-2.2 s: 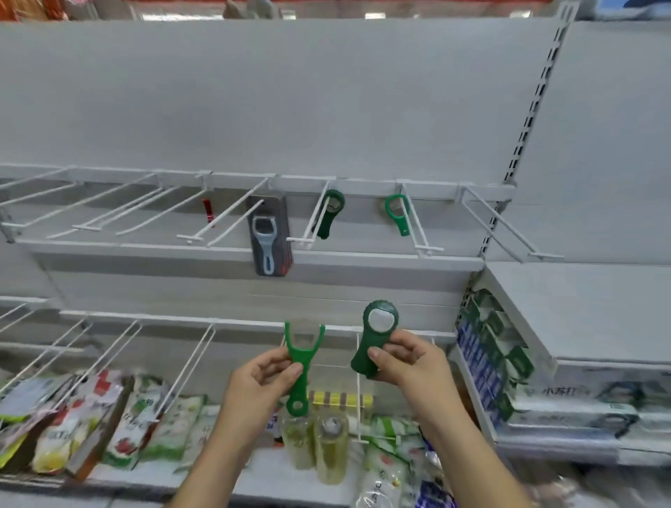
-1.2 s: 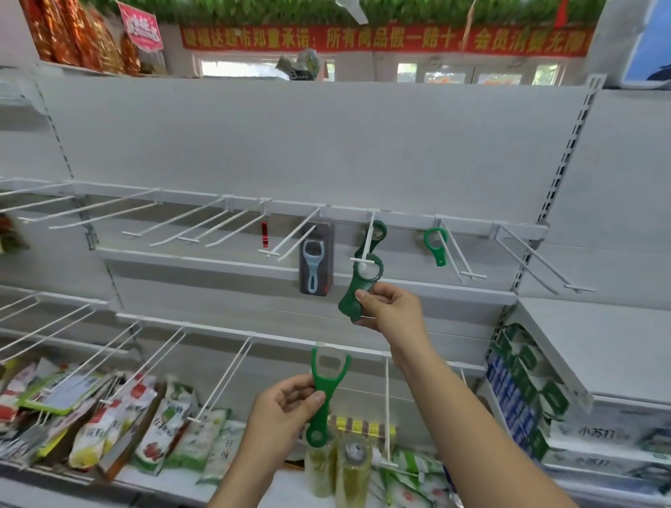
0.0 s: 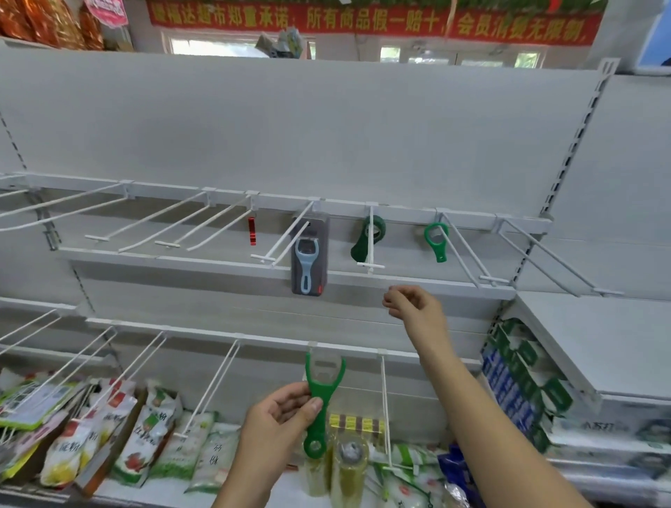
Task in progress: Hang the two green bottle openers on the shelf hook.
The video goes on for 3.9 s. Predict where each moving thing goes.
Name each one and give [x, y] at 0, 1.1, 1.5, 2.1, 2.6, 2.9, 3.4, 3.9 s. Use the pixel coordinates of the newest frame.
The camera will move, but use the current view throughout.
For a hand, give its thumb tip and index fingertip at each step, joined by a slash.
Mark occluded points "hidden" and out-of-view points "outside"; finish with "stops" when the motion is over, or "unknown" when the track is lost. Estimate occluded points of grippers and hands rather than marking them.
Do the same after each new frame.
green Y-shaped opener / peeler: [320, 402] outside outside [615, 336] [544, 285] [513, 262] [520, 252] [520, 252]
left hand: [317, 410]/[315, 390] [602, 427]/[604, 409] [586, 370]/[590, 354] [559, 327]/[557, 312] [513, 288]/[512, 284] [490, 267]/[487, 265] [491, 280]/[482, 277] outside/[669, 370]
right hand: [391, 294]/[389, 291] outside outside [648, 443]/[638, 417] [643, 431]/[636, 405] [646, 416]/[640, 393] [662, 408]/[655, 385] outside

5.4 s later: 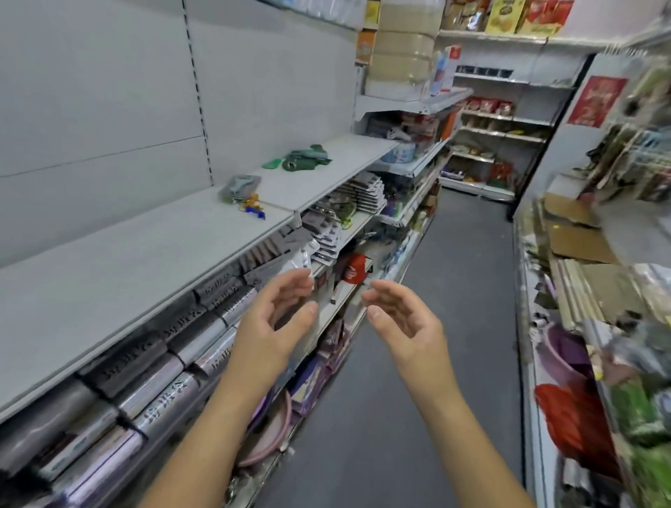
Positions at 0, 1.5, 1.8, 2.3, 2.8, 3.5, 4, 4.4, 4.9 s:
dark green bottle opener: hidden [306, 154] [306, 154] [296, 160] [290, 170] [288, 163] [285, 218] [291, 346] outside
dark green bottle opener: hidden [314, 151] [314, 151] [307, 157] [302, 162] [305, 152] [284, 199] [269, 297] outside
left hand: [318, 304]/[315, 273] [321, 150]/[311, 143] [310, 154]/[302, 147] [305, 159]/[299, 162] [296, 172]/[283, 162] [297, 166]/[288, 166] [299, 219]/[289, 223] [310, 334]/[294, 354] outside
right hand: [367, 308]/[369, 285] [337, 146]/[334, 138] [317, 149]/[312, 143] [306, 156]/[306, 160] [306, 164]/[299, 157] [310, 157]/[306, 155] [297, 201]/[288, 201] [287, 295]/[276, 294] outside

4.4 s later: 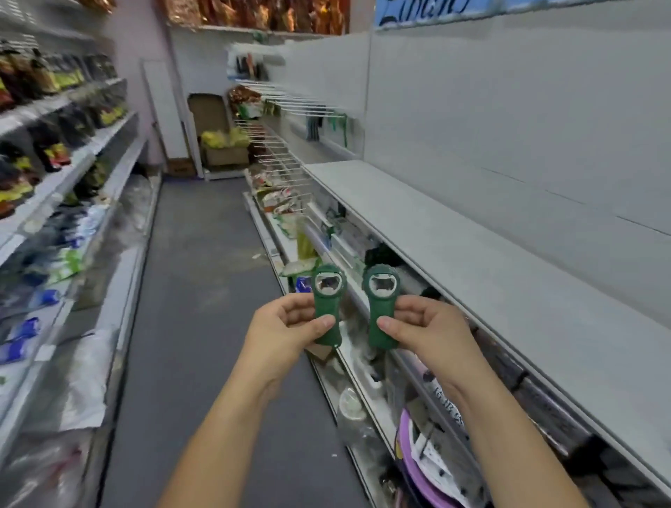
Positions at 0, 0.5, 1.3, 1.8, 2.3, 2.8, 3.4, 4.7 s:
dark green bottle opener: [327, 305] [228, 255] [189, 168] [193, 146] [210, 127] [232, 125] [253, 123] [274, 127]
dark green bottle opener: [382, 306] [272, 246] [221, 161] [221, 143] [229, 124] [245, 121] [255, 118] [279, 114]
left hand: [329, 321]/[319, 302] [230, 263]/[224, 251] [191, 173]/[186, 165] [194, 149]/[190, 145] [210, 131]/[207, 126] [230, 127]/[231, 124] [251, 125]/[253, 121] [271, 128]/[275, 126]
right hand: [381, 324]/[379, 306] [272, 256]/[271, 245] [222, 168]/[220, 159] [222, 148]/[220, 143] [230, 130]/[228, 125] [245, 126]/[244, 122] [257, 124]/[255, 118] [279, 118]/[282, 117]

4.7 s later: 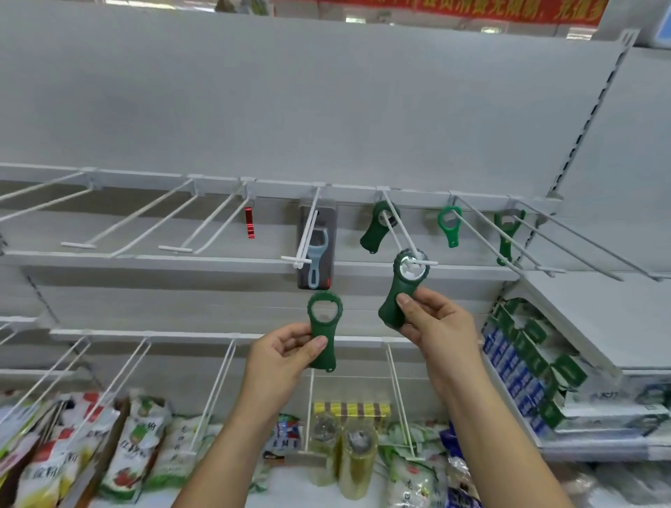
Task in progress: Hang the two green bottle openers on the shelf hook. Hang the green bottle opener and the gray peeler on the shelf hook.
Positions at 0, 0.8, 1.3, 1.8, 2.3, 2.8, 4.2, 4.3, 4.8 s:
dark green bottle opener: [323, 331] [324, 325] [348, 332] [388, 316] [411, 304] [397, 264] [405, 235] [405, 235] hidden
dark green bottle opener: [403, 288] [381, 235] [383, 227] [383, 227] [383, 227] [383, 227] hidden hidden hidden
left hand: [321, 343]/[317, 325] [322, 339]/[316, 319] [347, 347]/[342, 328] [380, 327]/[377, 311] [402, 310]/[400, 292] [386, 270]/[384, 266] [655, 450]/[635, 399] outside outside
right hand: [400, 300]/[401, 291] [378, 243]/[384, 250] [401, 312]/[395, 316] [433, 347]/[432, 337] [432, 358]/[432, 345] [448, 361]/[448, 349] outside outside outside

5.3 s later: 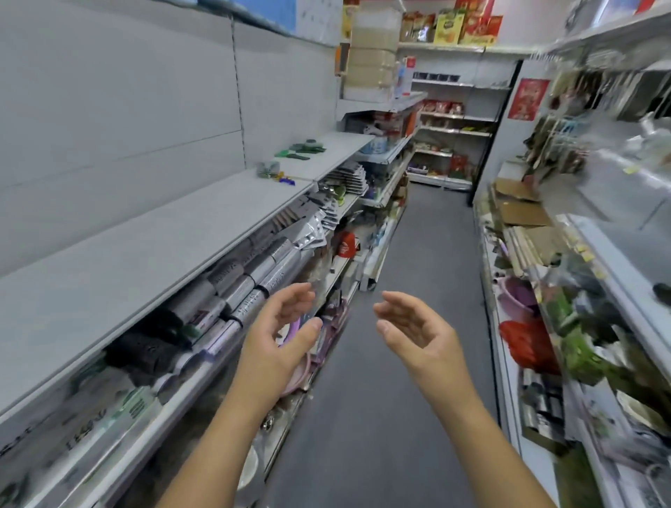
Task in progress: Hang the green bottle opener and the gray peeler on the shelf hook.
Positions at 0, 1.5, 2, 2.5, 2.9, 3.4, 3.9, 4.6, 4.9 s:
dark green bottle opener: [298, 157] [298, 157] [298, 157] [298, 160] [295, 152] [306, 190] [359, 310] hidden hidden
gray peeler: hidden [310, 143] [310, 143] [307, 145] [304, 135] [297, 175] [306, 268] outside hidden
left hand: [318, 320]/[314, 288] [333, 140]/[326, 137] [310, 143]/[300, 140] [304, 158]/[292, 159] [298, 153]/[298, 153] [313, 188]/[307, 188] [364, 308]/[360, 301] unknown
right hand: [377, 327]/[382, 298] [351, 142]/[349, 135] [322, 136]/[318, 131] [315, 145]/[313, 147] [310, 140]/[308, 137] [306, 178]/[304, 176] [320, 266]/[322, 267] outside unknown

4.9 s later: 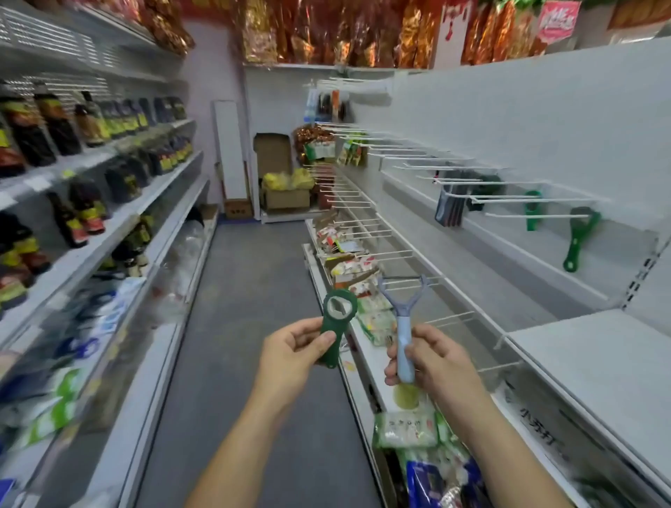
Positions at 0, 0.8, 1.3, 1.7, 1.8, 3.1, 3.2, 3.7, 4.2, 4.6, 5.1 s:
dark green bottle opener: [334, 327] [370, 226] [412, 214] [410, 208] [410, 203] [469, 194] stops
gray peeler: [404, 326] [408, 233] [436, 236] [421, 237] [418, 237] [439, 240] [434, 236] [392, 207] [365, 187] [360, 178] [371, 172]
left hand: [330, 340]/[330, 321] [365, 227]/[368, 218] [403, 211]/[407, 201] [395, 203]/[400, 193] [395, 197]/[399, 188] [451, 196]/[450, 188] [437, 199]/[439, 193] [378, 195]/[383, 190] [354, 181]/[362, 179] [349, 183]/[353, 177] [348, 182]/[352, 177]
right hand: [408, 346]/[397, 335] [400, 241]/[399, 236] [426, 244]/[427, 236] [410, 244]/[414, 237] [407, 244]/[412, 238] [426, 246]/[434, 239] [422, 242]/[429, 235] [383, 213]/[387, 207] [358, 192]/[361, 187] [353, 183]/[356, 178] [365, 176]/[368, 175]

